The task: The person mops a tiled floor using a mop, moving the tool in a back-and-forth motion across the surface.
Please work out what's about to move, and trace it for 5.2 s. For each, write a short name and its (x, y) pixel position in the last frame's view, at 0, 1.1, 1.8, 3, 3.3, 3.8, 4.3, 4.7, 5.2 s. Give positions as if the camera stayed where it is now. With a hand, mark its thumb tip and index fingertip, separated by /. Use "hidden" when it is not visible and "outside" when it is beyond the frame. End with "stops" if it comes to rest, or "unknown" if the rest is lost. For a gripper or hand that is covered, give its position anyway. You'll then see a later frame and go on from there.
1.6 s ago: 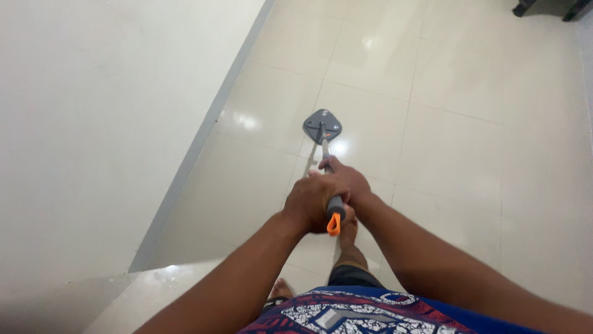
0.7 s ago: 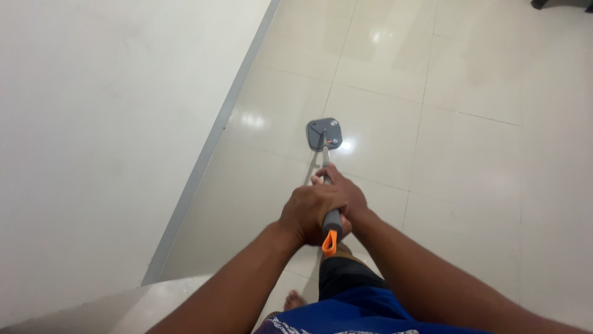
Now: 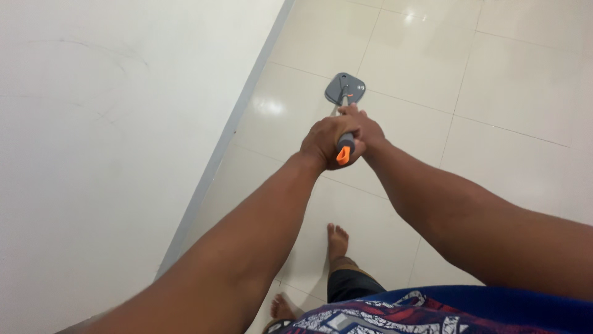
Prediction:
gray flat mop with orange loop: (345, 100) (333, 119) (338, 106) (338, 117) (335, 125) (339, 107) (337, 105) (336, 108) (331, 111)
left hand: (358, 145)/(354, 140) (353, 164)/(347, 160) (360, 145)/(358, 142) (355, 160)/(348, 158) (347, 176)/(341, 172) (358, 162)/(353, 159) (359, 151)/(354, 147) (352, 154)/(348, 151) (349, 163)/(344, 159)
right hand: (339, 124)/(339, 107) (322, 142)/(329, 142) (346, 122)/(338, 111) (324, 152)/(327, 150) (320, 159)/(322, 156) (327, 137)/(333, 143) (333, 141)/(331, 125) (331, 138)/(330, 125) (317, 141)/(327, 139)

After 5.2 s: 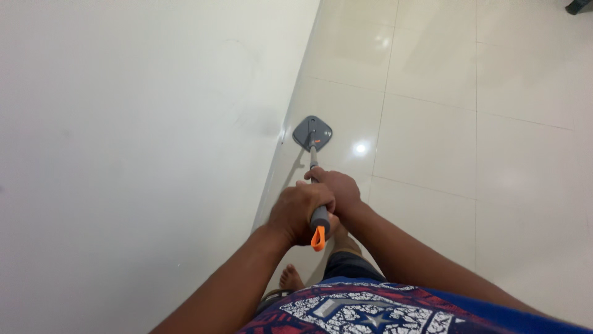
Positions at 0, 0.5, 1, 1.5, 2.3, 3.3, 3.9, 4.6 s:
gray flat mop with orange loop: (314, 156) (315, 160) (318, 155) (326, 139) (323, 161) (323, 147) (327, 142) (310, 164)
left hand: (330, 219)/(325, 214) (333, 224)/(328, 219) (320, 211)/(319, 209) (334, 187)/(332, 184) (334, 220)/(330, 215) (332, 214)/(329, 208) (339, 198)/(335, 193) (324, 226)/(321, 221)
right hand: (299, 183)/(310, 178) (304, 188)/(306, 182) (303, 182)/(307, 173) (319, 165)/(318, 150) (309, 189)/(317, 185) (325, 161)/(310, 172) (313, 167)/(321, 160) (295, 191)/(306, 189)

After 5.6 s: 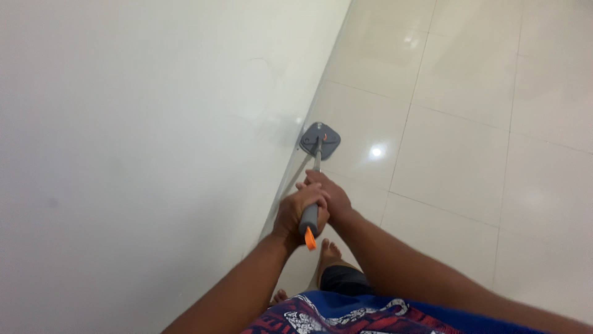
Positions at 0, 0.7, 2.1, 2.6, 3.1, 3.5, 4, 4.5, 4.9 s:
gray flat mop with orange loop: (318, 161) (331, 144) (313, 138) (317, 138) (320, 133) (317, 141) (311, 142) (317, 134) (324, 140)
left hand: (325, 209)/(322, 207) (354, 190)/(349, 176) (327, 176)/(322, 185) (335, 172)/(338, 171) (328, 157)/(329, 168) (324, 164)/(321, 180) (332, 164)/(328, 182) (337, 163)/(334, 172) (338, 167)/(338, 172)
right hand: (299, 189)/(305, 173) (330, 155)/(327, 152) (294, 174)/(306, 172) (322, 151)/(319, 155) (325, 145)/(316, 145) (309, 160)/(307, 164) (314, 164)/(311, 168) (318, 156)/(316, 159) (323, 157)/(321, 159)

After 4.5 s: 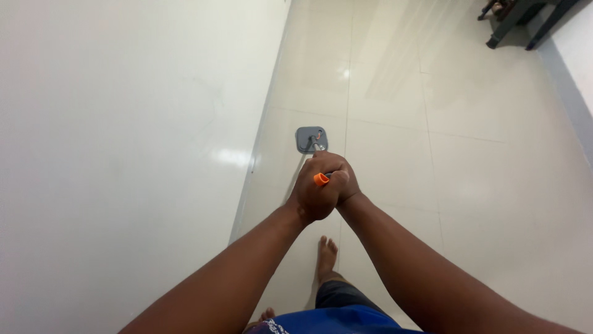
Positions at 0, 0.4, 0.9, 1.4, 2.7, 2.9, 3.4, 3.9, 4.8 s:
gray flat mop with orange loop: (313, 147) (318, 152) (321, 154) (320, 149) (322, 136) (320, 134) (321, 151) (321, 146) (325, 133)
left hand: (338, 173)/(335, 183) (336, 178)/(335, 183) (332, 179)/(333, 187) (328, 167)/(324, 183) (326, 161)/(321, 172) (337, 156)/(334, 166) (332, 171)/(332, 181) (340, 169)/(335, 180) (336, 155)/(332, 163)
right hand: (313, 168)/(311, 171) (316, 169)/(315, 171) (311, 171)/(307, 171) (309, 170)/(308, 175) (307, 156)/(308, 156) (313, 153)/(308, 154) (310, 173)/(312, 177) (316, 170)/(320, 176) (315, 154)/(314, 157)

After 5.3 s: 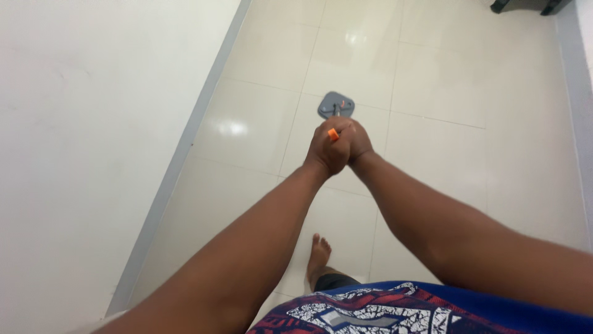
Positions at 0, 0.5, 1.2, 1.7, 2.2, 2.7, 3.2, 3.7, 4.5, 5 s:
left hand: (349, 129)/(346, 141) (359, 140)/(351, 151) (352, 134)/(346, 142) (355, 121)/(353, 127) (350, 125)/(347, 133) (355, 135)/(347, 146) (355, 142)/(347, 150) (349, 124)/(344, 133) (354, 124)/(353, 134) (368, 139)/(361, 148)
right hand: (334, 127)/(328, 130) (335, 146)/(337, 153) (328, 139)/(331, 141) (334, 122)/(331, 126) (333, 130)/(327, 134) (330, 146)/(333, 152) (326, 152)/(331, 152) (326, 136)/(328, 134) (332, 141)/(332, 141) (343, 144)/(346, 149)

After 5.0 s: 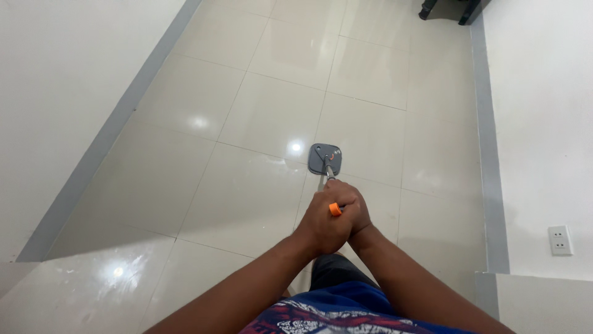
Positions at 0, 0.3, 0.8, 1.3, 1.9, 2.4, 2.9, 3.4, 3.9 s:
gray flat mop with orange loop: (329, 171) (326, 163) (326, 157) (325, 152) (332, 161) (324, 167) (318, 150) (317, 145) (315, 153)
left hand: (352, 208)/(345, 215) (339, 200)/(333, 206) (334, 195)/(330, 199) (339, 185)/(336, 191) (343, 197)/(337, 206) (375, 196)/(373, 200) (362, 183)/(349, 192) (353, 165)/(341, 177) (348, 172)/(336, 188)
right hand: (326, 195)/(330, 199) (311, 197)/(317, 194) (312, 189)/(316, 185) (317, 182)/(323, 176) (316, 193)/(324, 191) (320, 196)/(317, 198) (317, 177)/(312, 186) (306, 163)/(306, 176) (308, 182)/(311, 200)

